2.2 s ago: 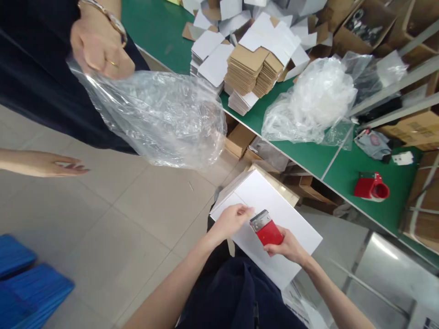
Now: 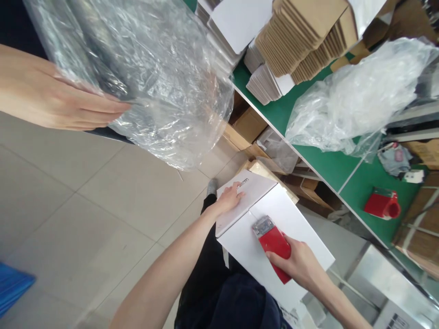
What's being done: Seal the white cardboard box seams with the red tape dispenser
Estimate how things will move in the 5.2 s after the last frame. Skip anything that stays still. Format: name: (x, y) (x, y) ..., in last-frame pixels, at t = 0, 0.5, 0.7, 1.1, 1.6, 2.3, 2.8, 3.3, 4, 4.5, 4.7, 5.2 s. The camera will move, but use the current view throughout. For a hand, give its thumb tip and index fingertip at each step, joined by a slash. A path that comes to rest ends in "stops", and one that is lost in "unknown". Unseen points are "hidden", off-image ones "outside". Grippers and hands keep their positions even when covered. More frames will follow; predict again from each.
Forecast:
red tape dispenser: (274, 246) (273, 244) (276, 244) (315, 277) outside (345, 306) (343, 310) (326, 290) (341, 307) outside outside outside
left hand: (244, 194)/(240, 187) (251, 175)/(249, 173) (273, 203)/(279, 193) (297, 235)/(307, 217) (300, 234)/(311, 218) (294, 230)/(313, 222) (344, 317)/(346, 294) (334, 305)/(331, 285) (317, 301)/(314, 290) (336, 293)/(344, 288) (341, 283)/(344, 275) outside
right hand: (271, 251)/(280, 252) (269, 248)/(279, 252) (271, 249)/(280, 251) (319, 295)/(320, 285) outside (346, 313)/(345, 313) (345, 315)/(341, 313) (328, 296)/(323, 290) (341, 308)/(336, 307) outside outside outside

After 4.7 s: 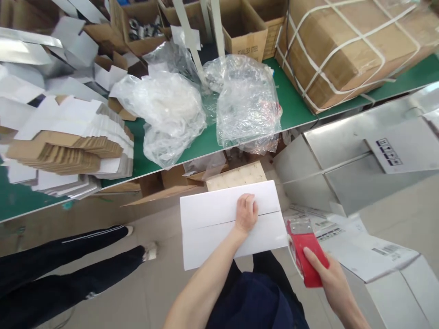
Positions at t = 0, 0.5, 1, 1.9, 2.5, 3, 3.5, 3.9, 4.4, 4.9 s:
red tape dispenser: (307, 253) outside (289, 307) (281, 253) (279, 254) (280, 257) (288, 277) (295, 315) (281, 272) (280, 265)
left hand: (254, 205)/(255, 196) (271, 293)/(268, 293) (266, 165)/(265, 168) (260, 167)/(258, 167) (264, 172)/(260, 177) (267, 222)/(270, 203) (254, 256)/(257, 227) (256, 257)/(260, 228) (262, 258)/(262, 229) (284, 246)/(290, 228)
right hand: (306, 250)/(303, 260) outside (287, 306)/(284, 305) (278, 251)/(280, 260) (277, 253)/(278, 260) (277, 258)/(280, 265) (287, 277)/(287, 283) (296, 316)/(294, 322) (279, 270)/(280, 278) (278, 266)/(281, 270)

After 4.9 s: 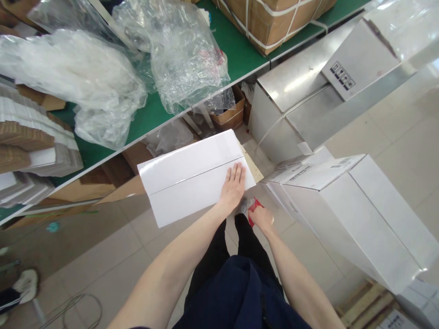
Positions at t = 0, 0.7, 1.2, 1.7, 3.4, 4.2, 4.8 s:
red tape dispenser: (252, 210) (278, 245) (215, 263) (185, 241) (194, 206) (221, 244) (224, 221)
left hand: (245, 188)/(246, 169) (246, 187)/(243, 170) (185, 229)/(199, 234) (150, 135)/(154, 139) unknown
right hand: (249, 210)/(255, 214) (275, 241)/(277, 252) (206, 273)/(215, 262) (175, 240)/(188, 244) (188, 202)/(197, 212) (216, 243)/(223, 250) (222, 220)/(228, 227)

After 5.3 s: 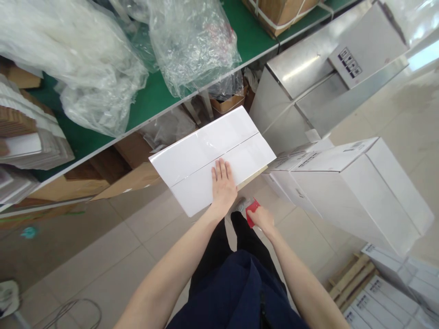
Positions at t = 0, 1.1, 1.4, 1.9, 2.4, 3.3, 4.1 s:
red tape dispenser: (252, 212) (278, 252) (209, 252) (174, 223) (177, 200) (177, 199) (227, 252)
left hand: (236, 183)/(228, 162) (225, 178)/(230, 180) (176, 216)/(191, 221) (123, 129)/(128, 136) (143, 132)/(142, 133) (178, 139)/(180, 142) (198, 182)/(204, 163)
right hand: (250, 211)/(254, 215) (275, 254)/(273, 253) (199, 260)/(209, 254) (165, 222)/(179, 227) (171, 199)/(182, 205) (171, 197)/(181, 205) (223, 253)/(229, 258)

